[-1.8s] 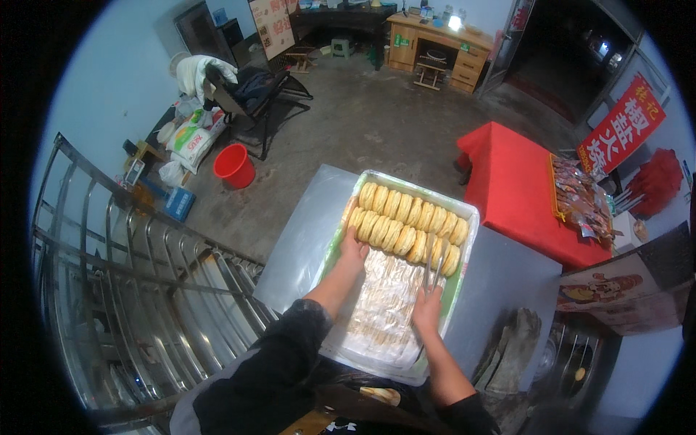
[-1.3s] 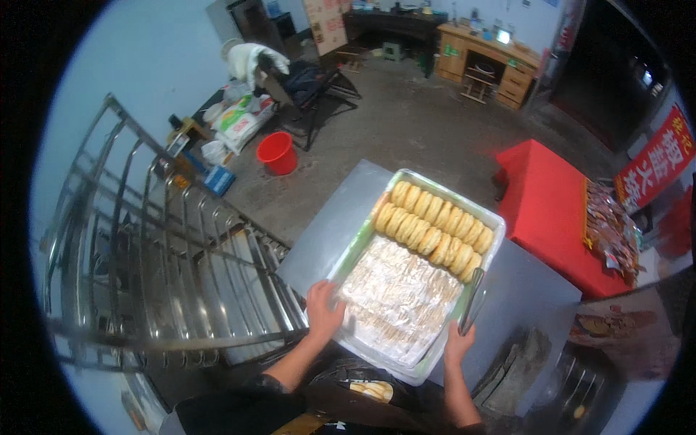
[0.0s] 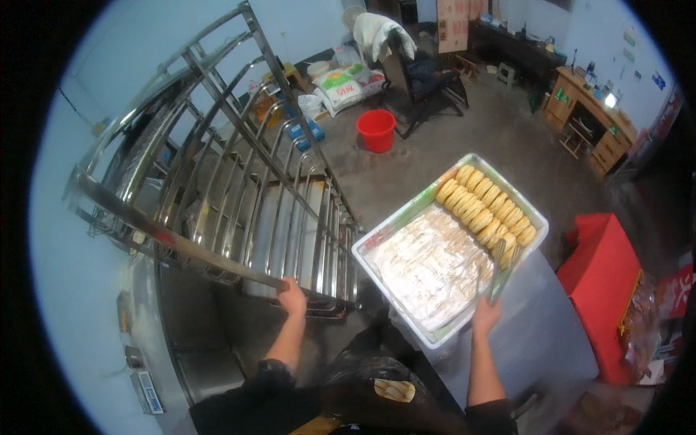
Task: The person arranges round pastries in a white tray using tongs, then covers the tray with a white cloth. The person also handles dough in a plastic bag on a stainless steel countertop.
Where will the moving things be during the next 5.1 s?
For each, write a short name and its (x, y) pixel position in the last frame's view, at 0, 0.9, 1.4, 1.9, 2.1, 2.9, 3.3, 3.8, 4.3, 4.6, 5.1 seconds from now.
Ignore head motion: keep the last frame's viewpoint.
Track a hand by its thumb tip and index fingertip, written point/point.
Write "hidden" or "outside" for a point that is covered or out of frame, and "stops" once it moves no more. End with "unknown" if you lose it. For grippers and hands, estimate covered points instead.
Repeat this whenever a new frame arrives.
white tray with rows of pastries: (449, 248) (450, 243) (442, 224) stops
metal tongs: (501, 271) (440, 317) (443, 298) stops
tall metal tray rack: (223, 188) (251, 174) stops
white tray with loose plastic liner: hidden hidden hidden (405, 312) (396, 306) (392, 409) outside (490, 402) (515, 337) (510, 330) (509, 325)
round golden pastry: hidden hidden hidden hidden hidden (373, 415) outside (495, 428) (531, 350) (521, 344) (520, 342)
round golden pastry: hidden hidden hidden hidden hidden (398, 416) outside (516, 400) (523, 326) (513, 322) (509, 317)
round golden pastry: hidden hidden hidden hidden hidden (419, 411) outside (531, 362) (508, 300) (496, 299) (496, 296)
round golden pastry: hidden hidden hidden hidden hidden (422, 430) outside (560, 364) (528, 281) (516, 281) (516, 279)
round golden pastry: hidden hidden hidden hidden hidden (401, 434) outside (543, 401) (542, 307) (531, 303) (529, 298)
round golden pastry: hidden hidden hidden hidden hidden outside outside (524, 429) (551, 330) (540, 324) (538, 321)
round golden pastry: hidden hidden hidden hidden hidden outside outside (581, 370) (548, 269) (536, 268) (534, 264)
round golden pastry: hidden hidden hidden hidden hidden outside outside (566, 404) (561, 291) (550, 288) (548, 284)
round golden pastry: hidden hidden hidden hidden hidden outside outside (547, 431) (569, 316) (558, 311) (557, 307)
left hand: (287, 275)/(290, 281) (335, 311)/(333, 305) (390, 307)/(387, 313) (392, 288)/(390, 286) (370, 295)/(370, 296) (334, 355)/(343, 351) (353, 392)/(368, 387) (403, 368)/(410, 369) (424, 357)/(436, 358) (424, 350)/(436, 349) (384, 287)/(387, 293)
right hand: (487, 297)/(489, 297) (427, 334)/(454, 336) (378, 402)/(382, 402) (383, 381)/(385, 380) (392, 361)/(395, 359) outside/(350, 434) outside outside (572, 341)/(566, 335) (557, 335)/(552, 331) (549, 341)/(557, 336)

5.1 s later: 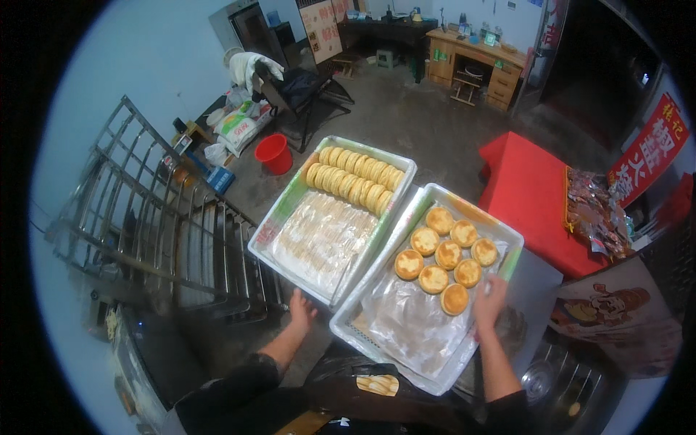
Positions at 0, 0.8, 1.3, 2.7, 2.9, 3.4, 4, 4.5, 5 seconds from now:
metal tongs: (344, 278) (341, 283) (320, 278) (441, 317) (443, 315) (426, 302) (418, 304) (424, 296) (338, 253)
round golden pastry: (455, 299) (455, 299) (455, 299) (450, 296) (450, 296) (431, 274) (433, 273) (426, 272) (335, 225)
round golden pastry: (433, 279) (433, 279) (433, 279) (433, 279) (433, 279) (433, 279) (433, 279) (419, 278) (338, 222)
left hand: (299, 291)/(307, 296) (310, 278)/(313, 285) (326, 276)/(341, 289) (343, 315)/(350, 299) (340, 319)/(348, 303) (339, 320)/(346, 307) (339, 320)/(346, 309) (339, 308)/(345, 285) (338, 216)/(354, 224)
right hand: (482, 285)/(490, 277) (316, 307)/(318, 298) (281, 312)/(291, 301) (432, 326)/(420, 330) (432, 326)/(421, 328) (414, 315)/(402, 321) (411, 311)/(396, 316) (409, 314)/(400, 321) (324, 262)/(342, 275)

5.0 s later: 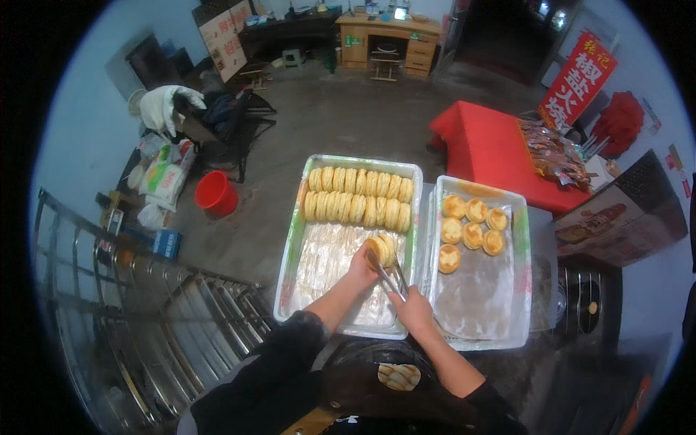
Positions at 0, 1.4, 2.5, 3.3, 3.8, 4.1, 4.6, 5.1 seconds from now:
metal tongs: (390, 278) (450, 252) (452, 258) (450, 271) (467, 263) (468, 254) (490, 262) (487, 261)
round golden pastry: (375, 252) (390, 242) stops
round golden pastry: (385, 249) (402, 246) stops
round golden pastry: (448, 259) (456, 226) (451, 231) (367, 237) stops
round golden pastry: (450, 231) (450, 231) (460, 227) (379, 239) stops
round golden pastry: (472, 235) (472, 235) (472, 235) (472, 235) (472, 235) (474, 233) (494, 237) (492, 238)
left hand: (368, 241)/(384, 242) (349, 288)/(365, 294) (375, 258)/(377, 255) (366, 235)/(379, 241) (342, 238)/(363, 257) (327, 256)/(346, 264) (329, 268)/(345, 275) (335, 275)/(348, 281)
right hand: (392, 294)/(410, 297) (452, 268)/(443, 278) (447, 284)/(449, 288) (450, 296)/(449, 301) (464, 276)/(452, 284) (466, 268)/(455, 275) (488, 275)/(477, 284) (483, 272)/(469, 281)

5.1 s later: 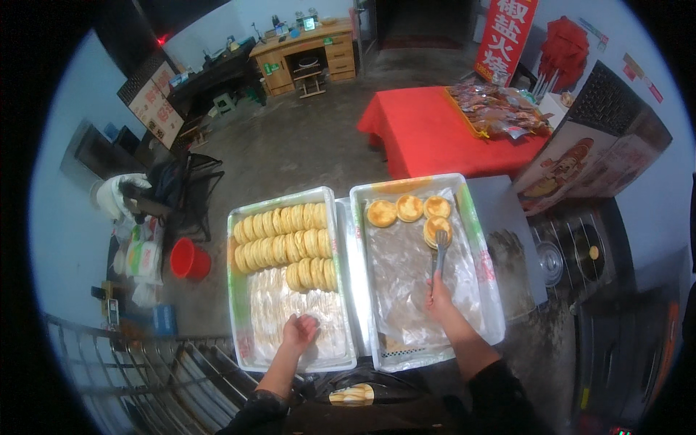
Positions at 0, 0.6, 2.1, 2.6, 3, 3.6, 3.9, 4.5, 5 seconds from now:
metal tongs: (440, 257) (348, 295) (405, 225) (415, 240) (415, 223) (287, 287) (286, 298) (324, 310) (345, 307)
round golden pastry: (437, 231) (304, 273) (275, 278) stops
round golden pastry: (436, 238) (318, 263) (283, 278) stops
round golden pastry: (382, 213) (382, 213) (402, 205) (409, 204) (407, 203) (258, 271) (263, 284) (270, 279) (270, 281)
round golden pastry: (409, 208) (409, 208) (409, 208) (409, 208) (407, 210) (252, 278) (257, 280) (268, 280) (265, 281)
left hand: (292, 314)/(305, 316) (275, 287)/(292, 273) (271, 281)/(277, 280) (269, 285)/(273, 285) (272, 289)/(273, 285) (261, 287)/(281, 278) (257, 283)/(274, 273) (266, 275)/(288, 287) (269, 288)/(277, 297)
right hand: (438, 270)/(428, 283) (357, 316)/(369, 307) (406, 242)/(400, 254) (417, 255)/(407, 268) (416, 239)/(409, 253) (302, 308)/(305, 319) (291, 314)/(309, 315) (330, 338)/(344, 337) (354, 336)/(364, 339)

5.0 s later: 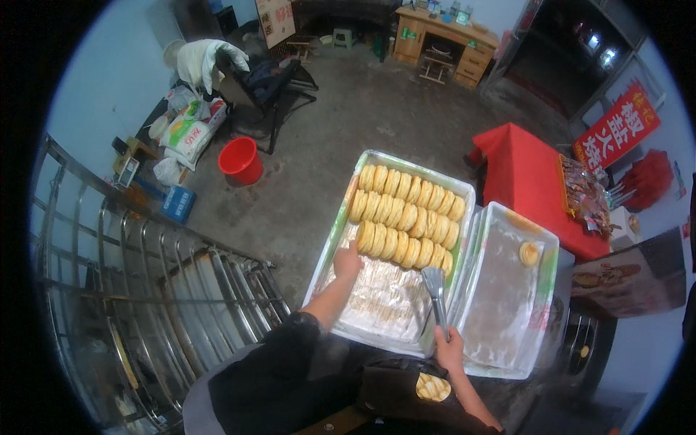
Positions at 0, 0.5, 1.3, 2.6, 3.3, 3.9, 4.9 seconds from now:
metal tongs: (437, 299) (440, 302) (514, 285) (377, 278) (404, 297) (391, 271) (412, 286)
round golden pastry: (529, 253) (529, 253) (529, 253) (360, 231) (357, 231) (352, 233) (348, 232)
left hand: (358, 243)/(356, 254) (366, 250)/(360, 240) (352, 262)/(342, 241) (350, 230)/(358, 235) (360, 231)/(363, 237) (349, 235)/(354, 243) (387, 242)/(401, 257)
right hand: (435, 329)/(437, 334) (437, 331)/(439, 335) (511, 293)/(498, 298) (377, 306)/(385, 308) (400, 323)/(404, 326) (382, 291)/(394, 296) (400, 311)/(414, 310)

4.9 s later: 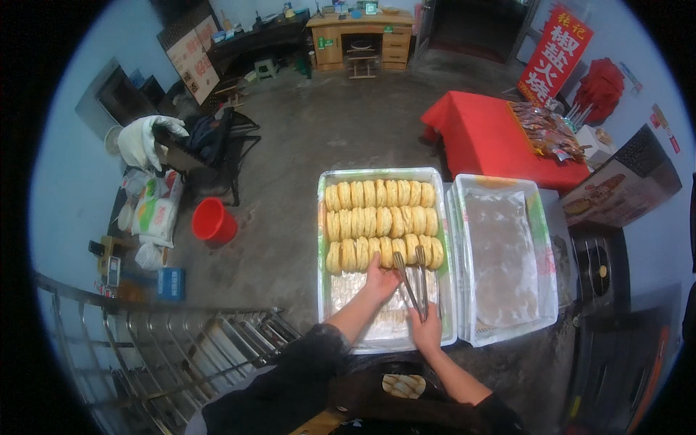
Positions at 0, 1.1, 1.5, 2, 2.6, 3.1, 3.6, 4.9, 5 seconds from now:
metal tongs: (413, 283) (443, 306) (496, 320) (544, 342) (584, 348) (598, 323) (599, 293) (639, 251) (644, 249)
round golden pastry: (601, 270) (601, 270) (601, 270) (601, 270) (601, 270) (601, 270) (596, 273) (637, 259) (641, 256)
left hand: (374, 251)/(393, 258) (408, 248)/(429, 261) (404, 261)/(406, 264) (517, 354)/(518, 348) (593, 332)/(591, 331) (604, 290)/(602, 287) (590, 274)/(585, 267) (630, 255)/(627, 257) (632, 250)/(630, 254)
right hand: (411, 310)/(424, 303) (435, 331)/(446, 325) (470, 349)/(474, 340) (531, 358)/(530, 359) (575, 336)/(568, 341) (597, 329)/(592, 331) (601, 296)/(597, 300) (635, 258)/(633, 260) (641, 258)/(638, 259)

